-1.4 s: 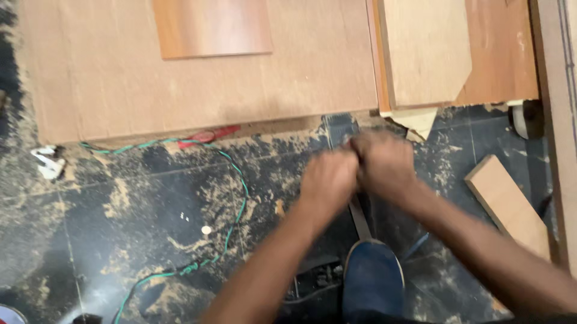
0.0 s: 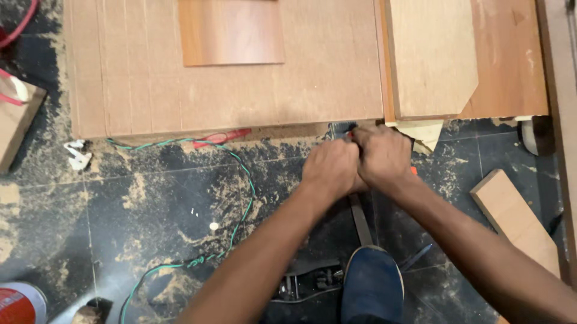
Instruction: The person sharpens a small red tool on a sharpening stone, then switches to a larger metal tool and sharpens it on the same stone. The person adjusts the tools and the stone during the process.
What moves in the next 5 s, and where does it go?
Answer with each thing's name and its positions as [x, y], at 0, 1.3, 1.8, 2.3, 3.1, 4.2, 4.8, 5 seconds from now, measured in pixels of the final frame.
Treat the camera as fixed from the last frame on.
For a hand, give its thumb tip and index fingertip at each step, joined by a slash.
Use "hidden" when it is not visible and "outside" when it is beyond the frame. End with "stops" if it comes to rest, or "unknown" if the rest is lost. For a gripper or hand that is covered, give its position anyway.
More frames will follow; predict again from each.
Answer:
red metal plane blade: [352, 138] hidden [357, 151] [349, 145] [358, 193] [347, 156] [355, 129] [356, 196]
left hand: [365, 177]/[348, 167] [360, 200]/[354, 187] [355, 183]/[352, 177] [349, 179]/[345, 171] [356, 226]/[347, 211] [346, 190]/[340, 181] [358, 168]/[353, 158] [361, 226]/[357, 212]
right hand: [354, 155]/[354, 146] [366, 178]/[359, 158] [364, 160]/[361, 147] [357, 157]/[354, 147] [357, 202]/[358, 192] [353, 167]/[350, 159] [359, 142]/[362, 136] [357, 206]/[356, 193]

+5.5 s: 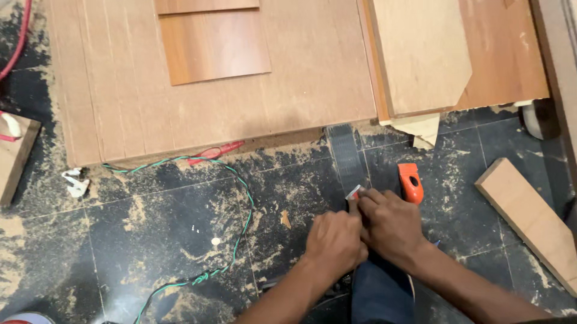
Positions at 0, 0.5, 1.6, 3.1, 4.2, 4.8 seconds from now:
red metal plane blade: [355, 195] [354, 193] [344, 138] [336, 129] [356, 186] [351, 179]
left hand: [355, 233]/[348, 215] [352, 232]/[343, 205] [350, 170]/[342, 162] [350, 171]/[340, 164] [355, 233]/[348, 220] [355, 217]/[348, 208]
right hand: [361, 208]/[359, 198] [355, 203]/[355, 194] [350, 150]/[350, 141] [344, 152]/[346, 142] [357, 203]/[352, 184] [358, 194]/[357, 185]

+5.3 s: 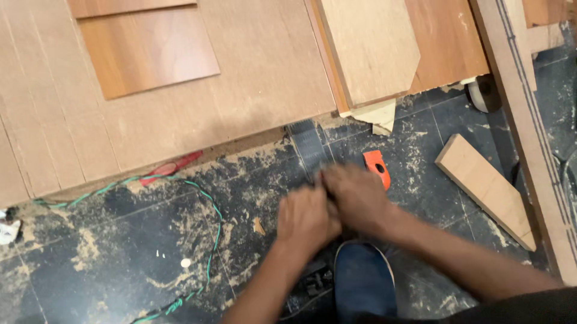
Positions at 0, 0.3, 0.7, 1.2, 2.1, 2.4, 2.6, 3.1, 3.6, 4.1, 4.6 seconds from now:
red metal plane blade: [320, 178] [322, 171] hidden hidden [296, 144] [298, 139] [299, 136] [317, 136] [339, 134] [369, 230] [379, 267]
left hand: [324, 204]/[313, 174] [331, 202]/[320, 187] [318, 160]/[312, 156] [314, 182]/[304, 177] [305, 177]/[299, 171] [323, 218]/[316, 215] [316, 173]/[305, 166] [313, 190]/[302, 164] [317, 161]/[308, 139] [308, 226]/[331, 215] [375, 258]/[364, 257]
right hand: [327, 192]/[321, 173] [329, 188]/[323, 168] [317, 147]/[320, 135] [311, 162]/[314, 155] [300, 157]/[306, 152] [322, 197]/[316, 185] [305, 155]/[315, 149] [307, 169]/[306, 159] [326, 139]/[328, 134] [397, 215]/[382, 212] [396, 234]/[379, 224]

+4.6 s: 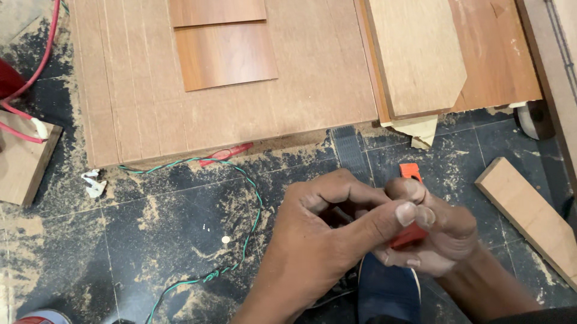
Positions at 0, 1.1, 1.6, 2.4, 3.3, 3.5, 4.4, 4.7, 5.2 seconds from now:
red metal plane blade: [408, 234] [433, 227] [409, 214] [402, 209] [400, 217] [414, 210] [375, 188] [366, 182] [331, 176]
left hand: [404, 212]/[395, 219] [412, 248]/[436, 203] [394, 211]/[406, 171] [382, 188]/[391, 168] [358, 160]/[378, 187] [216, 223]/[338, 213] [269, 277]/[399, 257] [327, 174]/[316, 169] [343, 224]/[328, 185]
right hand: [427, 213]/[413, 205] [464, 212]/[430, 212] [435, 196]/[390, 187] [394, 219]/[406, 205] [391, 235]/[412, 224] [405, 228]/[422, 213] [390, 214]/[395, 197] [358, 187]/[357, 170] [342, 190]/[336, 177]

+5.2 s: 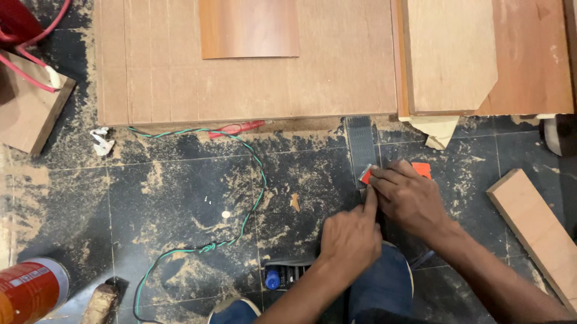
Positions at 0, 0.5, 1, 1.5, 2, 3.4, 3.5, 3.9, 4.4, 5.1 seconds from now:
red metal plane blade: [370, 176] [369, 173] [370, 176] [373, 183] [371, 185] [371, 181] [362, 143] [369, 161] [365, 147] [370, 191]
left hand: [377, 228]/[365, 186] [407, 222]/[362, 171] [426, 235]/[365, 176] [437, 241]/[374, 185] [403, 236]/[375, 212] [420, 212]/[378, 212] [414, 167]/[373, 177] [420, 184]/[381, 194] [410, 168]/[376, 185] [422, 206]/[375, 207]
right hand: [379, 192]/[374, 178] [380, 181]/[370, 167] [381, 189]/[365, 166] [385, 195]/[366, 174] [391, 202]/[373, 181] [371, 205]/[372, 183] [366, 168]/[369, 149] [366, 193]/[368, 168] [373, 178]/[375, 157] [372, 207]/[366, 187]

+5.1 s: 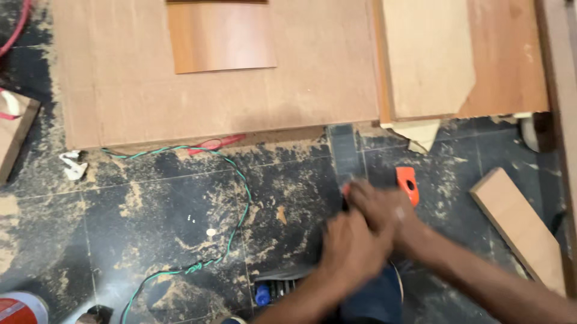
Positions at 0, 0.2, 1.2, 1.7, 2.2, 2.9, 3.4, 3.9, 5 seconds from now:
red metal plane blade: [349, 190] [332, 139] [343, 126] [340, 128] [343, 138] [346, 154] [341, 140] hidden [358, 172]
left hand: [401, 206]/[354, 206] [382, 161]/[353, 178] [396, 142]/[365, 169] [399, 147]/[363, 173] [386, 165]/[345, 172] [404, 181]/[360, 193] [398, 163]/[356, 179] [397, 153]/[361, 168] [426, 195]/[373, 201]
right hand: [351, 206]/[345, 186] [346, 178]/[338, 160] [348, 178]/[345, 155] [355, 181]/[353, 163] [342, 187]/[340, 168] [351, 175]/[349, 159] [346, 165]/[347, 149] [342, 144]/[341, 126] [346, 189]/[346, 164]

